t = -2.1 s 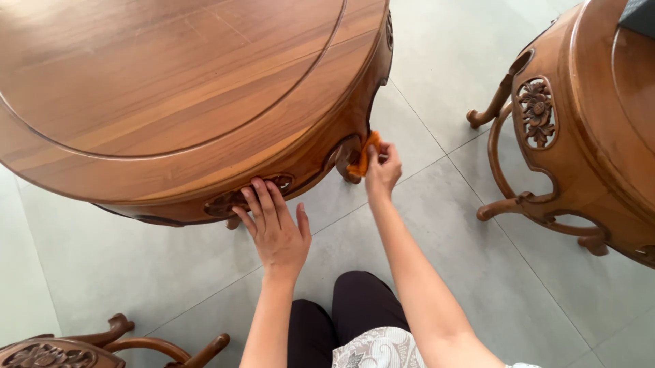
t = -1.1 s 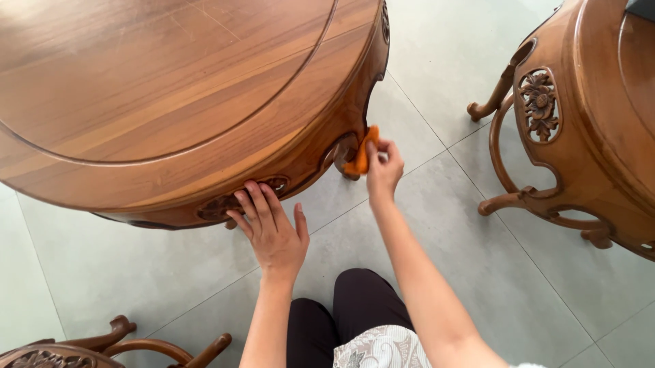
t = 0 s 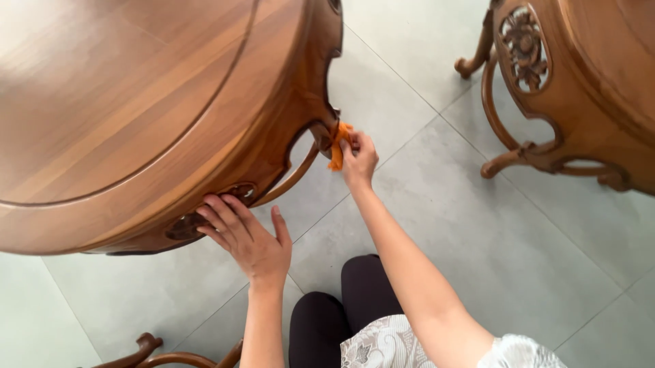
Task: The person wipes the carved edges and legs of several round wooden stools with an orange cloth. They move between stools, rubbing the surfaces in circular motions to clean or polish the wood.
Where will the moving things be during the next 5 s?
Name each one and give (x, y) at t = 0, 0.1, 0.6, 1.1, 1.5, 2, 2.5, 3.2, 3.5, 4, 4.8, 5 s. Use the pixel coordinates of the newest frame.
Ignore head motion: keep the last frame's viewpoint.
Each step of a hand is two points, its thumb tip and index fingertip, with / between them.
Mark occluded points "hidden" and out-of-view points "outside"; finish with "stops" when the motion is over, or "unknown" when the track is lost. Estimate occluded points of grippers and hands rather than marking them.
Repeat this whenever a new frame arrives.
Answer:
orange cloth: (339, 144) (340, 143) (346, 136) (347, 143) (343, 146) (349, 154) (346, 156) (343, 156) (344, 156) (350, 155) (304, 120) (271, 148)
left hand: (275, 209)/(225, 200) (275, 209)/(225, 200) (287, 208)/(238, 194) (292, 203)/(242, 194) (294, 204)/(242, 197) (350, 182)/(354, 151) (353, 182)/(348, 148) (355, 178)/(347, 148) (355, 177)/(347, 148) (354, 182)/(347, 149) (238, 265)/(230, 247) (152, 274)/(94, 266)
right hand: (343, 139)/(347, 135) (344, 135)/(348, 130) (349, 130)/(350, 123) (350, 141)/(352, 135) (346, 144)/(351, 138) (349, 161)/(353, 155) (347, 155)/(350, 150) (343, 156)/(348, 150) (348, 157)/(348, 149) (351, 157)/(348, 150) (307, 125)/(306, 115) (277, 157)/(268, 145)

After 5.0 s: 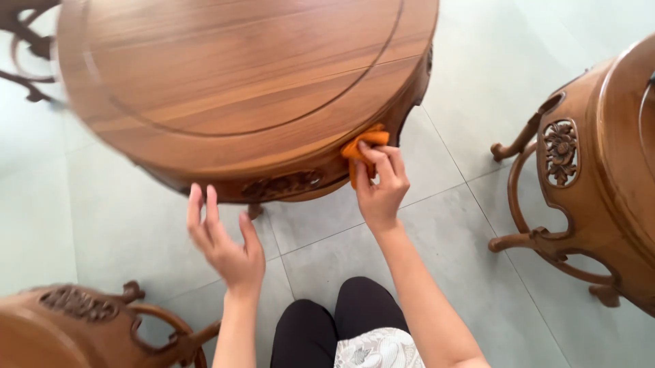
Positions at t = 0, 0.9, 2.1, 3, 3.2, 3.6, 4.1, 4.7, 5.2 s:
orange cloth: (362, 149) (291, 180) (266, 184) (229, 190) (265, 196) (292, 188) (343, 164) (387, 136) (379, 145)
left hand: (239, 211)/(209, 188) (240, 219)/(201, 187) (235, 221)/(199, 187) (220, 214)/(212, 198) (219, 213)/(213, 196) (220, 213)/(208, 196) (228, 213)/(212, 196) (240, 217)/(210, 200) (240, 216)/(209, 209)
right hand: (362, 158)/(362, 147) (294, 193)/(280, 189) (263, 199)/(246, 190) (223, 220)/(204, 203) (255, 225)/(240, 213) (294, 206)/(275, 199) (343, 176)/(340, 165) (388, 131)/(396, 120) (375, 142)/(384, 135)

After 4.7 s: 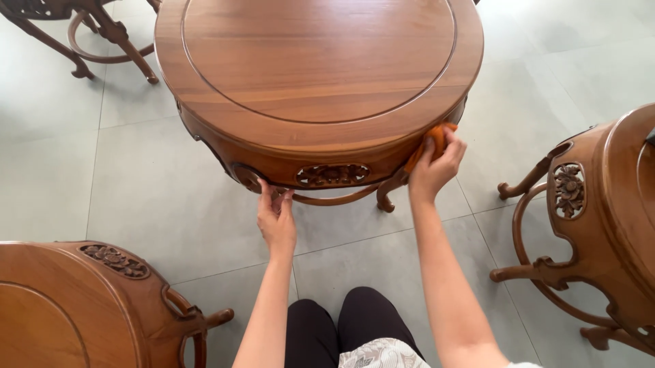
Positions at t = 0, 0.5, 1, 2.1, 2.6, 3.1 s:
orange cloth: (432, 143) (425, 149) (417, 159) (402, 147) (406, 142) (413, 138)
large round carved wooden stool: (319, 85) (319, 84) (324, 87) (284, 90) (293, 87) (293, 87)
left hand: (286, 195)/(261, 176) (289, 194)/(258, 184) (300, 185)/(263, 186) (214, 178)/(189, 169) (318, 196)/(286, 171) (318, 203)/(286, 173)
right hand: (433, 139)/(442, 131) (422, 146)/(432, 141) (415, 157)/(424, 148) (400, 149)/(406, 144) (403, 141)/(411, 132) (418, 127)/(426, 125)

